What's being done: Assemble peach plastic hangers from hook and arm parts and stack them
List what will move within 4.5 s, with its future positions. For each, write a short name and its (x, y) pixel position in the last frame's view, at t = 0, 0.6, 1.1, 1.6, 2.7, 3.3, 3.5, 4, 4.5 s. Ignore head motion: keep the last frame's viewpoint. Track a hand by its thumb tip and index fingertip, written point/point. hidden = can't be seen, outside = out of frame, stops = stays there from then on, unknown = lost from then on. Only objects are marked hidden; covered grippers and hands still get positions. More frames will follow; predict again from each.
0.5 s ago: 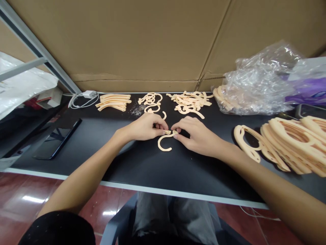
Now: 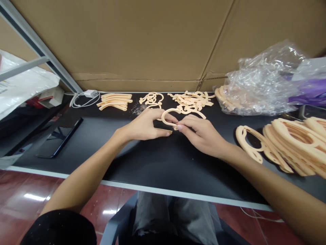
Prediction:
peach plastic hanger hook: (166, 114) (153, 108) (160, 112) (161, 118) (164, 116) (169, 118) (172, 116) (178, 113) (177, 112)
peach plastic hanger arm: hidden (168, 132) (179, 134) (174, 133) (181, 129) (180, 131) (182, 131) (188, 138) (187, 137)
left hand: (170, 132)/(176, 123) (167, 117)/(163, 117) (169, 127)/(166, 124) (168, 131)/(168, 129) (172, 125)/(173, 123) (175, 128)/(175, 128) (175, 128)/(176, 130) (179, 129)/(177, 138) (176, 126)/(178, 131)
right hand: (178, 126)/(176, 133) (171, 135)/(177, 135) (175, 135)/(172, 133) (177, 133)/(174, 134) (183, 127)/(178, 134) (183, 129)/(188, 138) (184, 130)/(189, 139) stops

